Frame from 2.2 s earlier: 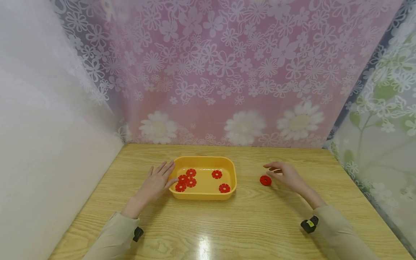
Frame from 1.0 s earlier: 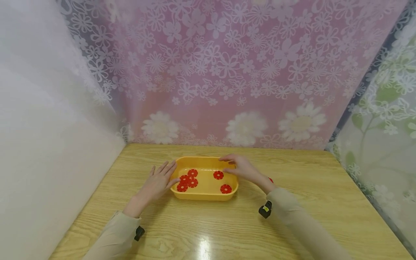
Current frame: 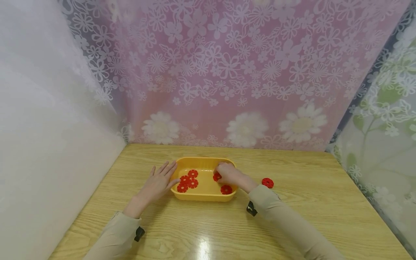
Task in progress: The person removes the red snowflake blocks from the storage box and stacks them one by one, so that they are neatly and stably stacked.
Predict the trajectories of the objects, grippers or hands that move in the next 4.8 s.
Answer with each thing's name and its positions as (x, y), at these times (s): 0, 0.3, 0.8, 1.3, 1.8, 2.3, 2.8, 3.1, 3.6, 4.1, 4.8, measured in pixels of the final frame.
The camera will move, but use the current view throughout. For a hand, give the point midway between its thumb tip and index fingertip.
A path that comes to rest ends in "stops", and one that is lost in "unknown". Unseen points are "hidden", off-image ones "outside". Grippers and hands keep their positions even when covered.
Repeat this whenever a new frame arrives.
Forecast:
red snowflake block: (217, 176) (215, 177) (214, 172) (229, 168) (252, 167) (269, 168) (272, 175) (269, 179) stops
right hand: (221, 178) (216, 179) (216, 173) (231, 169) (254, 168) (271, 170) (274, 176) (272, 179) stops

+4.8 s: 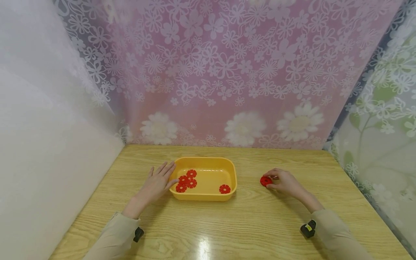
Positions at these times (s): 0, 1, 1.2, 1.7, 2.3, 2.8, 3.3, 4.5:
red snowflake block: (225, 189) (225, 189) (225, 189) (225, 189) (225, 189) (221, 187) (214, 183) (238, 170)
right hand: (269, 181) (256, 162) (244, 161) (221, 169) (224, 188) (226, 188) (218, 182) (241, 170)

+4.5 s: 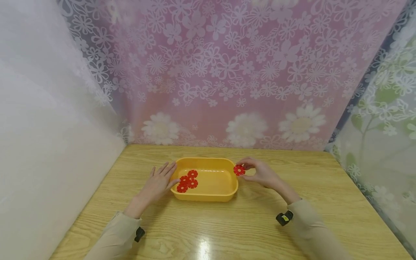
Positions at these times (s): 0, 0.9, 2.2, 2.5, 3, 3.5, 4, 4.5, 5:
red snowflake block: (239, 170) (269, 174) (268, 181) stops
right hand: (243, 171) (273, 174) (272, 180) (272, 180) (272, 178) (269, 167) (242, 161) (209, 168) (195, 179)

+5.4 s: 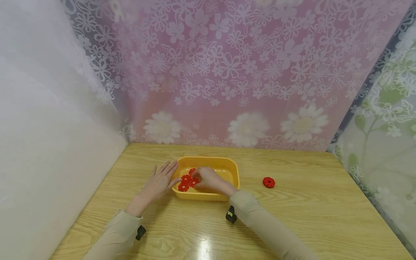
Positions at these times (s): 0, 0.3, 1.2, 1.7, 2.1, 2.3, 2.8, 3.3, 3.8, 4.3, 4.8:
red snowflake block: (194, 183) (195, 185) (201, 178) (216, 171) (228, 169) (238, 168) (263, 169) (271, 175) (270, 179) stops
right hand: (197, 182) (198, 185) (205, 178) (220, 172) (233, 169) (242, 168) (267, 170) (275, 175) (275, 180) stops

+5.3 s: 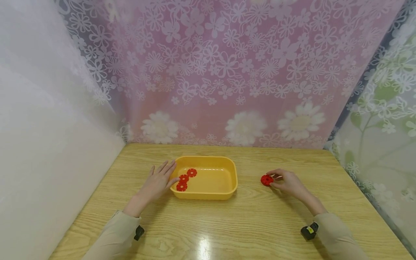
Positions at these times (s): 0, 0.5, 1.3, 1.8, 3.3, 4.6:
red snowflake block: (192, 173) (192, 173) (192, 173) (192, 173) (192, 173) (198, 181)
right hand: (272, 179) (272, 179) (260, 165) (233, 164) (195, 175) (202, 181)

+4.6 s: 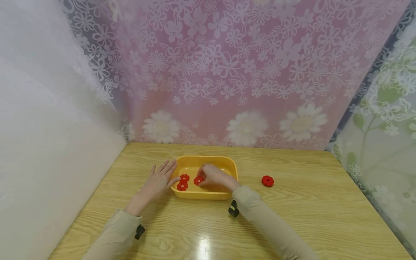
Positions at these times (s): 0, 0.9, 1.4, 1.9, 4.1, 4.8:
red snowflake block: (199, 181) (207, 172) (219, 169) (236, 169) (269, 179) (268, 179)
right hand: (203, 181) (210, 173) (222, 170) (239, 169) (272, 179) (272, 180)

